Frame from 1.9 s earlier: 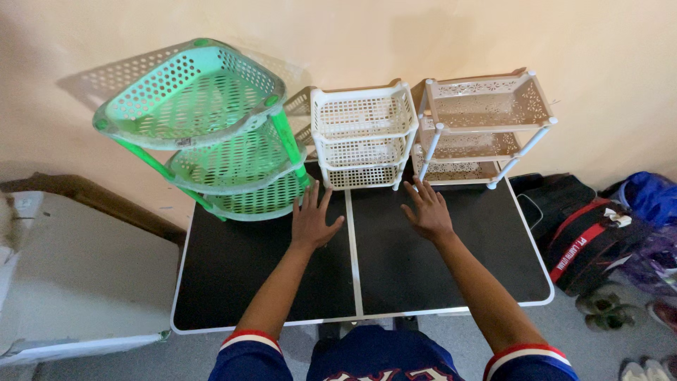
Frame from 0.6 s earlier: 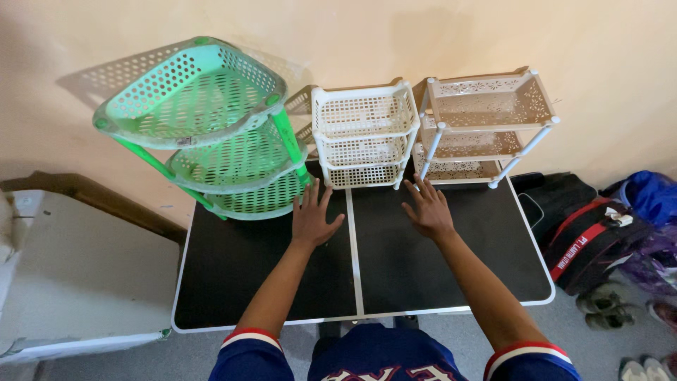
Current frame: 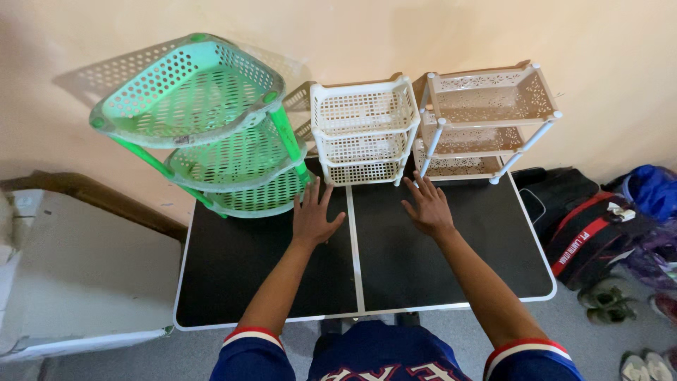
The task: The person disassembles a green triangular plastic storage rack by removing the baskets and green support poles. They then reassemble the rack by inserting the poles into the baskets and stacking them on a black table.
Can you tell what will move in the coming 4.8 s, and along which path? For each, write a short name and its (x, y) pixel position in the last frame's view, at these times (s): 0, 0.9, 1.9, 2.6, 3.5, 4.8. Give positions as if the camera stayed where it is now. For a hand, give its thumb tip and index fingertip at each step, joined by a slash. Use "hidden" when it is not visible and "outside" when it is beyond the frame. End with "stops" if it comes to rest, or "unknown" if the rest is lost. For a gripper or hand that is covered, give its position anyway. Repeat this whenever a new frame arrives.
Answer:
green triangular top basket: (190, 93) (190, 93) (190, 93) (196, 119) (266, 184) (422, 159)
green rack lower tiers: (240, 175) (240, 175) (240, 175) (240, 196) (290, 265) (384, 264)
green support pole: (285, 132) (285, 132) (285, 132) (286, 151) (370, 217) (480, 222)
left hand: (344, 216)/(329, 183) (294, 233)/(272, 205) (106, 202)/(47, 194) (107, 173)/(82, 162) (164, 257)/(139, 234) (318, 225)/(313, 203)
right hand: (402, 203)/(407, 178) (347, 206)/(344, 181) (244, 161)/(249, 130) (237, 158)/(237, 137) (355, 225)/(341, 194) (484, 207)/(490, 188)

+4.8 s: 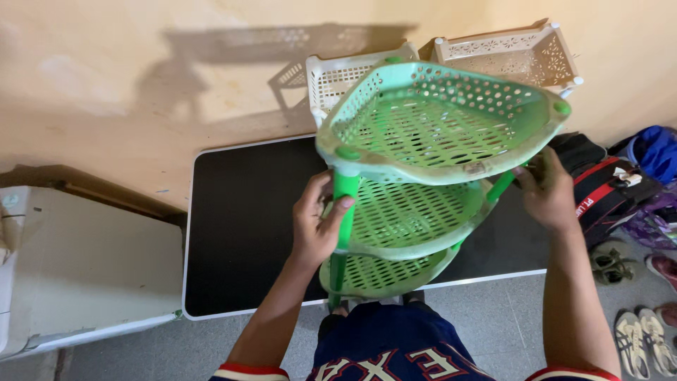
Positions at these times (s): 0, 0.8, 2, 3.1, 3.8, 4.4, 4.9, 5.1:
green triangular top basket: (442, 122) (464, 115) (489, 91) (450, 104) (400, 129) (410, 110) (417, 94) (413, 87)
green rack lower tiers: (402, 233) (409, 231) (414, 215) (403, 215) (377, 226) (411, 234) (425, 231) (425, 231)
green support pole: (500, 185) (504, 176) (531, 149) (506, 166) (490, 201) (489, 208) (463, 180) (453, 170)
left hand: (350, 197)/(342, 174) (414, 155)/(401, 119) (418, 152)/(401, 103) (371, 160)/(349, 132) (281, 175)/(270, 153) (294, 124)/(291, 107) (314, 133)/(306, 122) (382, 178)/(380, 176)
right hand: (516, 169)/(523, 149) (538, 142)/(558, 117) (430, 100)/(437, 71) (570, 115)/(546, 107) (524, 182)/(508, 169) (513, 194)/(500, 177) (475, 152)/(473, 150) (462, 141)/(461, 139)

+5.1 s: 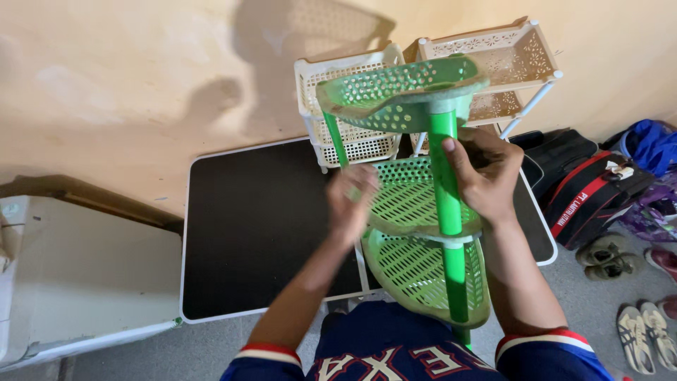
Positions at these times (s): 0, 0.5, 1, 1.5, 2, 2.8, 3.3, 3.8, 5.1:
green triangular top basket: (402, 93) (393, 77) (400, 83) (459, 71) (466, 72) (494, 60) (480, 91) (446, 101) (421, 112)
green rack lower tiers: (421, 233) (403, 221) (402, 224) (423, 218) (430, 231) (433, 222) (404, 226) (386, 229) (371, 218)
green support pole: (445, 173) (419, 166) (380, 184) (438, 180) (432, 160) (435, 159) (371, 177) (333, 181) (280, 173)
green support pole: hidden (461, 105) (471, 107) (502, 153) (521, 129) (535, 149) (544, 162) (508, 182) (435, 247)
left hand: (375, 181)/(373, 179) (432, 247)/(414, 211) (393, 255)/(383, 224) (431, 258)/(416, 190) (457, 152)/(428, 99) (464, 148)/(439, 94) (386, 171)/(374, 133) (345, 170)/(328, 141) (284, 165)/(271, 140)
right hand: (450, 141)/(449, 139) (419, 132)/(422, 127) (415, 138)/(427, 135) (509, 91)/(489, 75) (498, 105)/(486, 85) (524, 77)/(516, 49) (412, 137)/(421, 116) (359, 192)/(356, 135) (481, 162)/(476, 144)

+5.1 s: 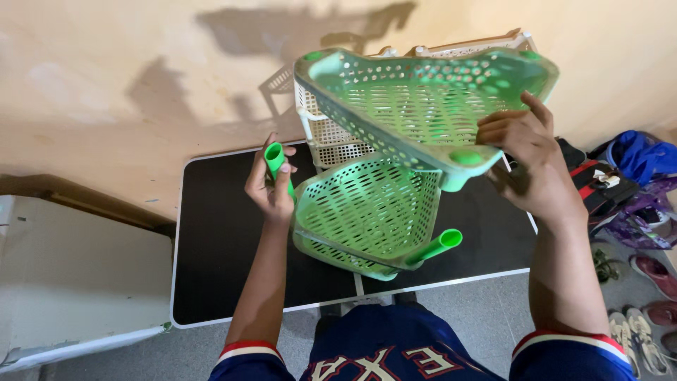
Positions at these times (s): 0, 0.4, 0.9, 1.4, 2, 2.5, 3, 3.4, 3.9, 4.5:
green triangular top basket: (425, 111) (405, 115) (381, 122) (268, 120) (30, 215) (113, 235) (178, 255) (180, 262) (185, 267) (164, 261)
green support pole: (279, 169) (285, 203) (277, 211) stops
green support pole: (434, 248) (441, 261) stops
left hand: (285, 161)/(273, 135) (290, 194)/(286, 178) (234, 200)/(250, 155) (128, 164)/(131, 132) outside (89, 305)/(78, 307) (165, 310)/(160, 309) (171, 316)/(166, 317) (180, 321)/(174, 327) (144, 292)/(126, 292)
right hand: (483, 163)/(480, 145) (478, 179)/(478, 169) (458, 184)/(461, 180) (380, 152)/(367, 157) (158, 116)/(144, 66) (171, 175)/(161, 164) (209, 210)/(204, 205) (201, 226)/(198, 215) (201, 234)/(199, 220) (198, 207)/(193, 205)

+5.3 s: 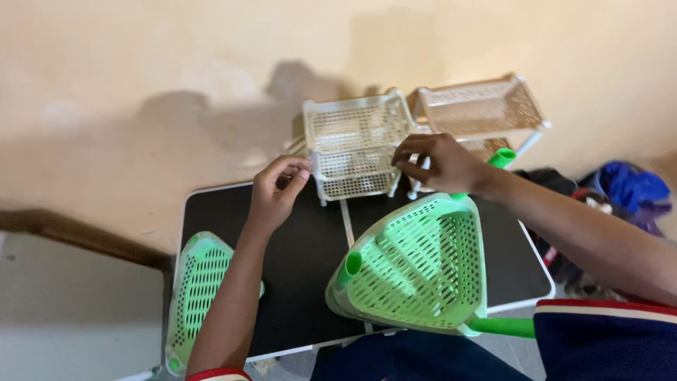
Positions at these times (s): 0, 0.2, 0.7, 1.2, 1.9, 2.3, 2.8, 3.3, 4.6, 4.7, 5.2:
green rack lower tiers: (415, 270) (415, 270) (439, 300) (447, 291) (384, 233) (414, 226) (420, 222) (425, 229) (419, 233) stops
green support pole: (348, 271) (348, 271) (383, 330) (381, 297) (309, 229) (342, 228) (347, 231) (346, 229) (282, 212) (274, 227) (278, 291)
green support pole: (502, 327) (502, 327) outside outside (456, 256) (506, 245) (502, 246) (506, 259) (501, 263) stops
left hand: (310, 173)/(312, 164) (334, 299)/(384, 241) (388, 343)/(395, 318) (389, 295)/(384, 293) (328, 249)/(328, 240) (356, 245)/(352, 236) (359, 253)/(356, 230) (358, 257)/(359, 239) (291, 251)/(270, 244) (285, 263)/(265, 258) (283, 314)/(267, 311)
right hand: (398, 167)/(394, 164) (437, 170)/(432, 165) (410, 209)/(397, 205) unknown

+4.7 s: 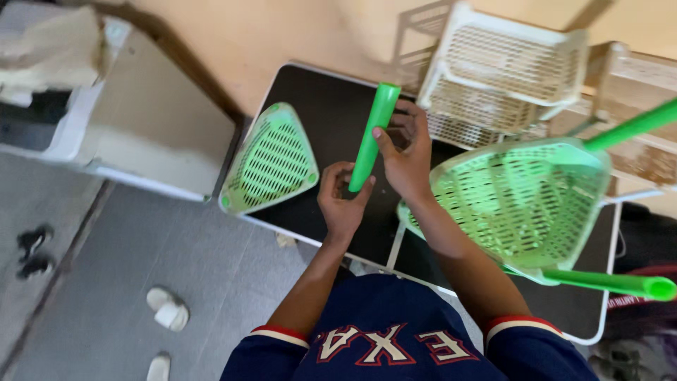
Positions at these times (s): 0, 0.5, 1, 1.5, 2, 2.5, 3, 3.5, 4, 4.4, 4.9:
green support pole: (373, 138) (337, 196) (322, 208) (328, 197) (344, 209) stops
green support pole: (608, 283) (608, 283) (608, 283) (608, 283) (608, 283) (608, 283) (607, 294) (610, 298) (610, 298) (615, 298) (620, 300)
left hand: (369, 180)/(353, 166) (334, 220)/(322, 210) (324, 229)/(315, 221) (325, 217)/(320, 217) (428, 162)/(425, 163) (601, 302)/(633, 274) (586, 305)/(607, 296) (587, 310)/(612, 299) (587, 311)/(616, 299) stops
right hand: (375, 131)/(397, 106) (339, 195)/(349, 176) (322, 219)/(328, 197) (328, 216)/(329, 198) (446, 198)/(450, 172) outside (636, 311)/(670, 301) (635, 311)/(669, 304) (635, 313)/(666, 305) (638, 314)/(669, 305) (651, 316)/outside

